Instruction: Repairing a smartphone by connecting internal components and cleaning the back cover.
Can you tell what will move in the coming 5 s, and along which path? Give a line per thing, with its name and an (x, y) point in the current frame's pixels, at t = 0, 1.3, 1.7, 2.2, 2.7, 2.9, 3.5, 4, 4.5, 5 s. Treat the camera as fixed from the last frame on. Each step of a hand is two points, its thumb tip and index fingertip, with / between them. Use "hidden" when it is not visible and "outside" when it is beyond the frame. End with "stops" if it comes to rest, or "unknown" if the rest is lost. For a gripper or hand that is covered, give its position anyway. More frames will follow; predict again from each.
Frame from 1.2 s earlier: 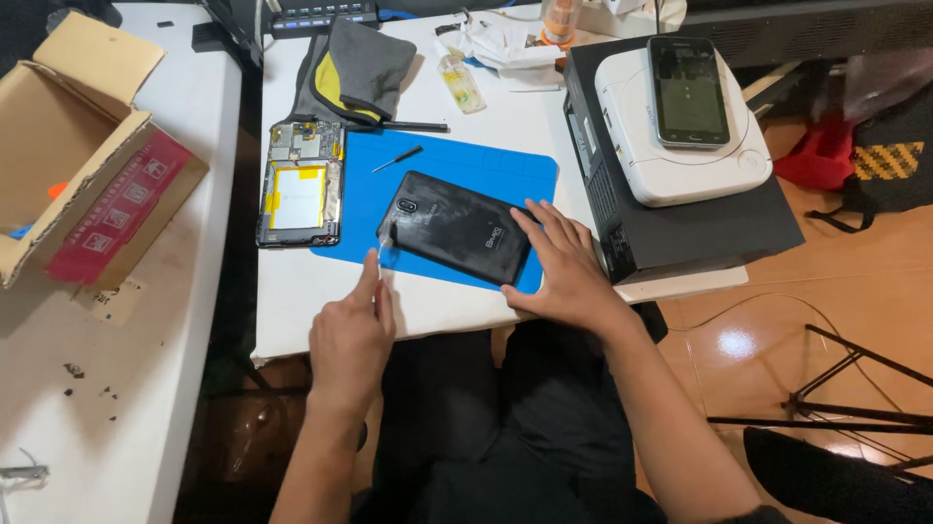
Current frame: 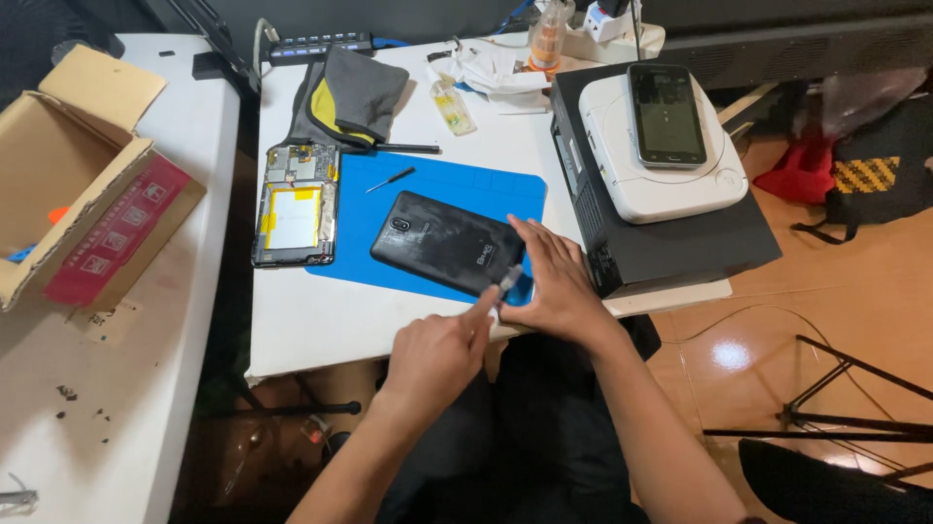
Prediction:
black phone back cover: (448, 245) (446, 241) (450, 242) (451, 237) (453, 241) (449, 241) (455, 240) (456, 243) (461, 230) (454, 236)
clear and blue toothbrush: (487, 306) (466, 240) (377, 226) (386, 232) (383, 225) (421, 230) (434, 222) (384, 196) (371, 191) (375, 194)
left hand: (488, 320)/(491, 289) (465, 261)/(467, 232) (378, 245)/(375, 218) (391, 254)/(387, 229) (384, 241)/(381, 217) (423, 255)/(419, 225) (435, 236)/(440, 214) (384, 212)/(382, 203) (370, 211)/(381, 196) (376, 216)/(374, 197)
right hand: (496, 310)/(509, 217) (486, 308)/(518, 209) (485, 308)/(516, 211) (485, 306)/(514, 212) (489, 292)/(517, 216) (486, 299)/(517, 214) (484, 302)/(521, 212) (483, 312)/(519, 222) (510, 239)/(498, 240) (478, 292)/(496, 197)

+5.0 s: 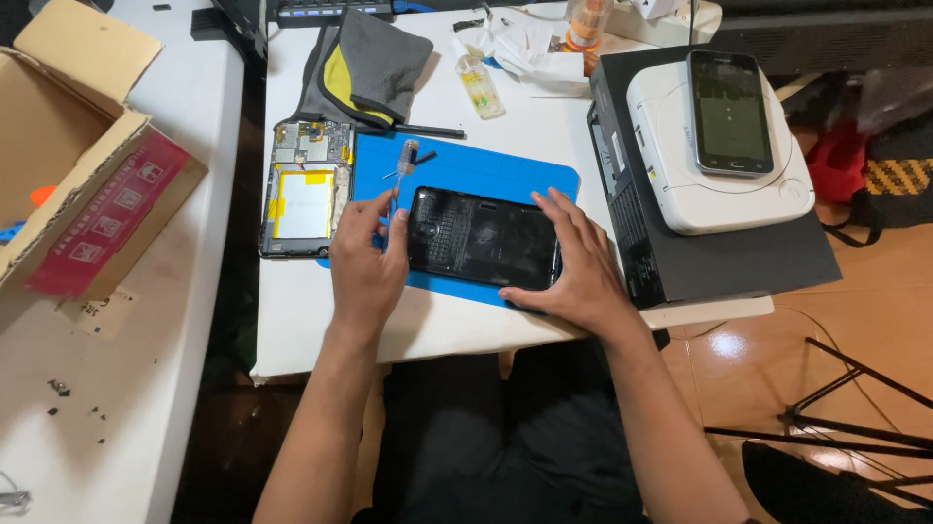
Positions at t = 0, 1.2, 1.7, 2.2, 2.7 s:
black phone back cover: (483, 239) (494, 215) (485, 214) (464, 211) (489, 214)
clear and blue toothbrush: (397, 186) (473, 141) stops
crumpled white tissue: (531, 52) (564, 45) (452, 79) (512, 193) (441, 147)
left hand: (397, 212)/(396, 190) (521, 39)/(516, 50) (413, 96)/(417, 78) (511, 224)/(523, 206) (452, 164)/(447, 126)
right hand: (504, 300)/(530, 197) (505, 270)/(541, 190) (498, 274)/(535, 192) (518, 221)/(530, 200) (524, 269)/(559, 199)

